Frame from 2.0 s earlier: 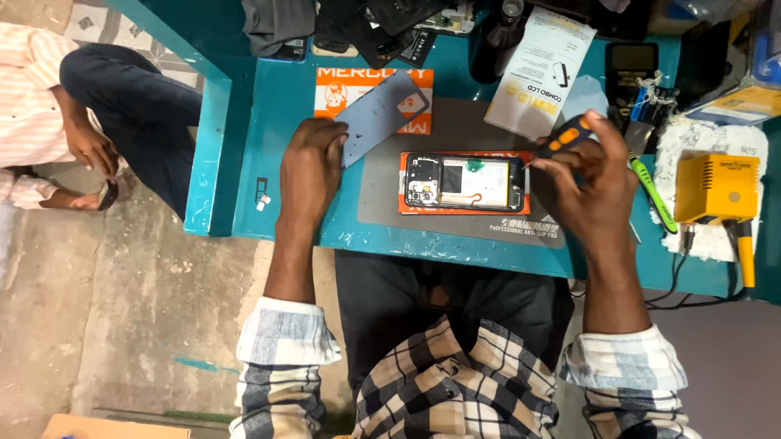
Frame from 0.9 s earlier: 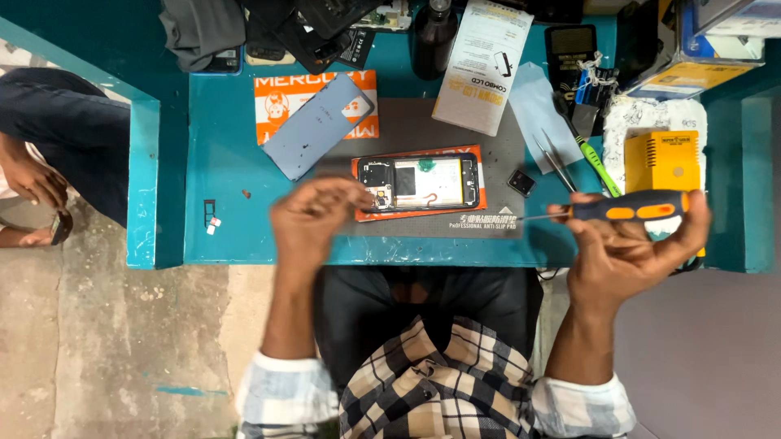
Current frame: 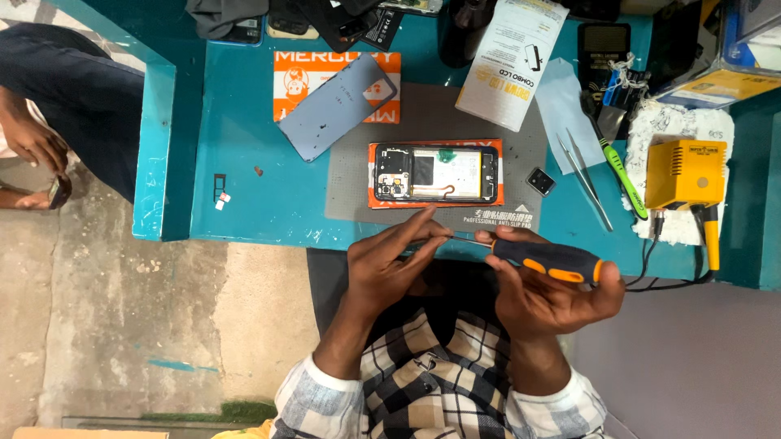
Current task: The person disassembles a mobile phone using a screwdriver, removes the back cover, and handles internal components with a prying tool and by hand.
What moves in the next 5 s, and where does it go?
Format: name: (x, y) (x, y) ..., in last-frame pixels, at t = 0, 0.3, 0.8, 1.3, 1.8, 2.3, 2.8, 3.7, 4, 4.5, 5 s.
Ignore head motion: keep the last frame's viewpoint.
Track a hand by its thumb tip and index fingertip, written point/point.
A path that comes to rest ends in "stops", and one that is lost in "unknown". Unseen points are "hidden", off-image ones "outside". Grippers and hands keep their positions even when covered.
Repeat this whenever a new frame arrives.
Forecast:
black and orange screwdriver: (535, 259) (532, 257) (564, 187) (545, 138) (534, 142) (531, 133) (539, 125) (593, 149) (596, 150) (598, 220) (596, 244)
left hand: (443, 241)/(434, 202) (443, 239)/(434, 200) (453, 192)/(482, 145) (466, 159)/(478, 95) (468, 161)/(476, 98) (462, 162)/(473, 100) (439, 157)/(462, 111) (495, 148)/(494, 141) (479, 134)/(479, 122) (474, 205)/(475, 181) (468, 209)/(461, 167)
right hand: (497, 258)/(599, 266) (495, 255)/(595, 266) (534, 190)/(621, 189) (517, 151)/(595, 125) (510, 151)/(576, 130) (504, 144)/(566, 117) (509, 139)/(578, 106) (559, 160)/(648, 144) (562, 160)/(652, 144) (550, 217)/(688, 233) (545, 234)/(689, 269)

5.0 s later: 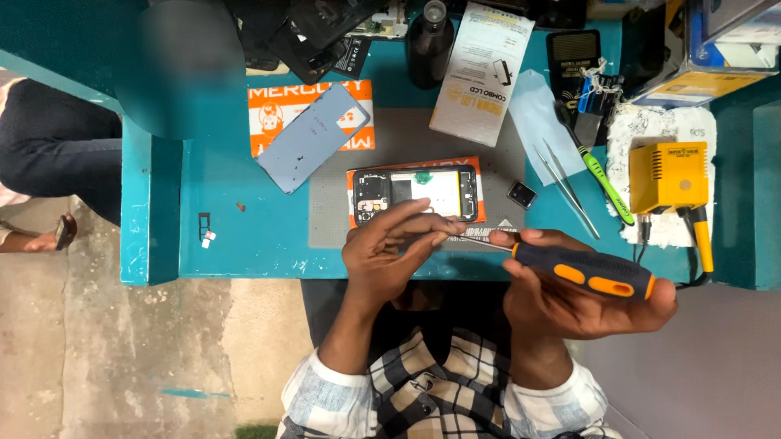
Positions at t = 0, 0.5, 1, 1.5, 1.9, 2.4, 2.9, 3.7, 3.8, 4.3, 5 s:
black and orange screwdriver: (566, 265) (561, 265) (540, 241) (561, 253) (556, 263) (542, 230) (510, 165) (501, 164) (501, 163) (493, 151) (491, 146)
left hand: (440, 235)/(428, 196) (441, 234)/(423, 206) (453, 227)/(439, 204) (448, 224)/(426, 194) (452, 226)/(427, 192) (449, 216)/(443, 180) (445, 180)/(462, 121) (437, 184)/(450, 124) (440, 181)/(449, 124) (387, 182)/(402, 130) (321, 202)/(314, 184)
right hand: (518, 255)/(655, 288) (516, 261)/(650, 286) (499, 237)/(597, 260) (517, 243)/(645, 275) (512, 249)/(631, 288) (509, 226)/(608, 244) (497, 174)/(553, 154) (487, 172)/(539, 154) (485, 172)/(537, 152) (465, 165)/(518, 138) (469, 173)/(505, 131)

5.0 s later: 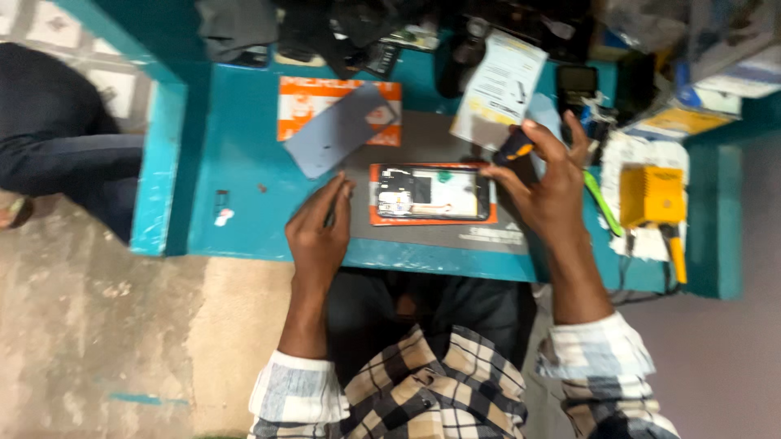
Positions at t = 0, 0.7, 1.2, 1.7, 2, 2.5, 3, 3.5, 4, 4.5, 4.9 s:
left hand: (345, 187)/(341, 169) (305, 169)/(317, 152) (320, 158)/(320, 144) (323, 153)/(324, 150) (319, 154)/(313, 146) (353, 256)/(350, 253) (374, 294)/(373, 284) (376, 294)/(377, 283) (383, 292)/(380, 282) stops
right hand: (487, 172)/(530, 131) (491, 169)/(537, 121) (488, 168)/(528, 125) (485, 164)/(533, 119) (483, 170)/(533, 122) (480, 163)/(532, 114) (480, 171)/(514, 118) (487, 166)/(526, 122) (480, 165)/(518, 120) (471, 164)/(517, 115) (475, 164)/(517, 121)

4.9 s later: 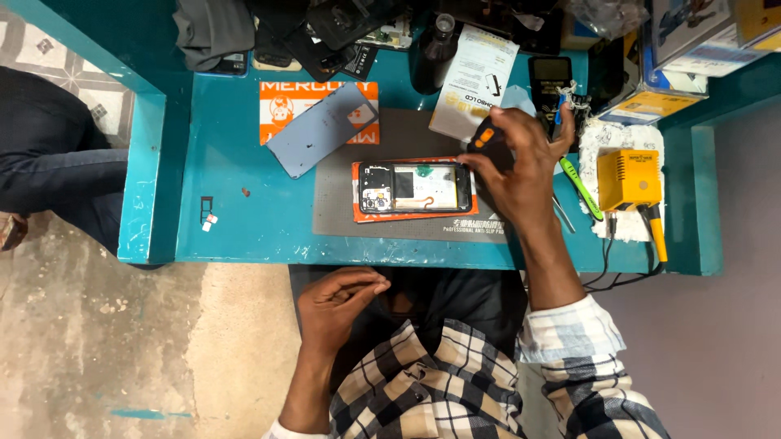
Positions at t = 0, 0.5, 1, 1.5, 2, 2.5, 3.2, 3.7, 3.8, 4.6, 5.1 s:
black and orange screwdriver: (482, 135) (486, 134) (487, 131) (486, 131) (477, 131) (480, 130) (477, 135) (541, 163) (549, 187) (539, 265) (525, 263)
left hand: (377, 287)/(375, 277) (381, 287)/(377, 269) (394, 277)/(389, 258) (418, 254)/(410, 230) (432, 275)/(425, 249) (437, 271)/(430, 248) (437, 267)/(428, 246) (440, 253)/(424, 225) (443, 252)/(425, 222) (456, 261)/(433, 228) (455, 259)/(438, 226)
right hand: (457, 160)/(493, 115) (467, 156)/(499, 105) (472, 157)/(500, 108) (461, 157)/(498, 109) (458, 157)/(488, 109) (457, 152)/(499, 104) (455, 156)/(486, 111) (510, 172)/(588, 149) (521, 196)/(604, 176) (504, 264)/(599, 267) (500, 266)/(580, 255)

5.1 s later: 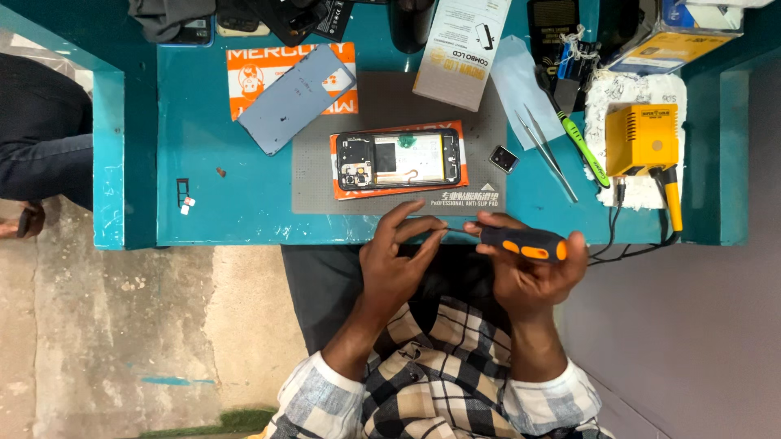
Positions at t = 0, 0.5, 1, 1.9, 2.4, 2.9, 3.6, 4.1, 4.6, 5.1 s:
black and orange screwdriver: (512, 240) (512, 178) (506, 172) (495, 173) (493, 171) (490, 168) (553, 186) (556, 187) (557, 193) (549, 230)
left hand: (441, 235)/(419, 202) (452, 195)/(449, 160) (429, 184)/(447, 143) (428, 189)/(431, 146) (425, 189)/(428, 148) (426, 194)/(427, 149) (439, 215)/(452, 196) (453, 204)/(450, 204) (430, 203)/(433, 192) (438, 218)/(437, 202)
right hand: (489, 242)/(571, 234) (492, 190)/(560, 161) (489, 179)/(552, 152) (480, 182)/(535, 155) (478, 181)/(532, 154) (477, 178)/(524, 146) (533, 193)/(605, 176) (535, 195)/(607, 178) (536, 200)/(610, 183) (511, 231)/(620, 229)

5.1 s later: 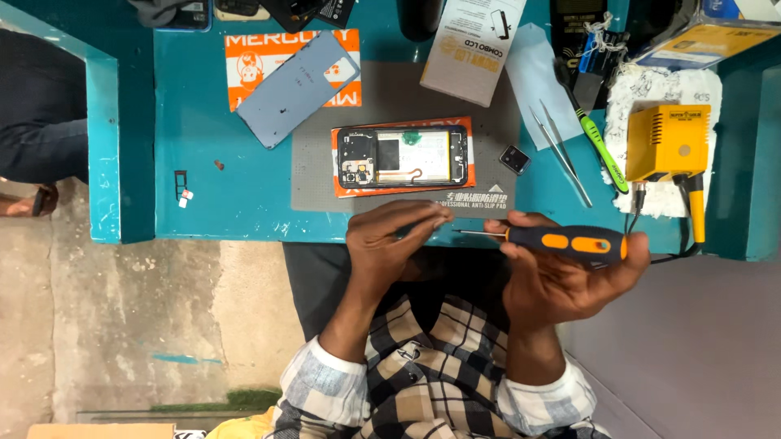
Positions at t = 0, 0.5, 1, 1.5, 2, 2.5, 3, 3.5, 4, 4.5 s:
black and orange screwdriver: (555, 240) (539, 262) (523, 262) (535, 199) (509, 191) (499, 183) (505, 178) (510, 180) (511, 179) (524, 176)
left hand: (438, 222)/(438, 205) (443, 225)/(407, 177) (443, 225)/(406, 174) (434, 196)/(441, 148) (427, 194)/(432, 142) (428, 190)/(421, 141) (418, 191)/(412, 139) (437, 190)/(423, 149) (446, 190)/(430, 152) (435, 190)/(419, 138)
right hand: (514, 238)/(632, 244) (501, 249)/(620, 278) (487, 250)/(582, 281) (510, 199)/(590, 204) (488, 193)/(556, 186) (481, 188)/(541, 171) (485, 184)/(555, 165) (486, 186)/(555, 167) (488, 188)/(561, 166) (499, 185)/(579, 163)

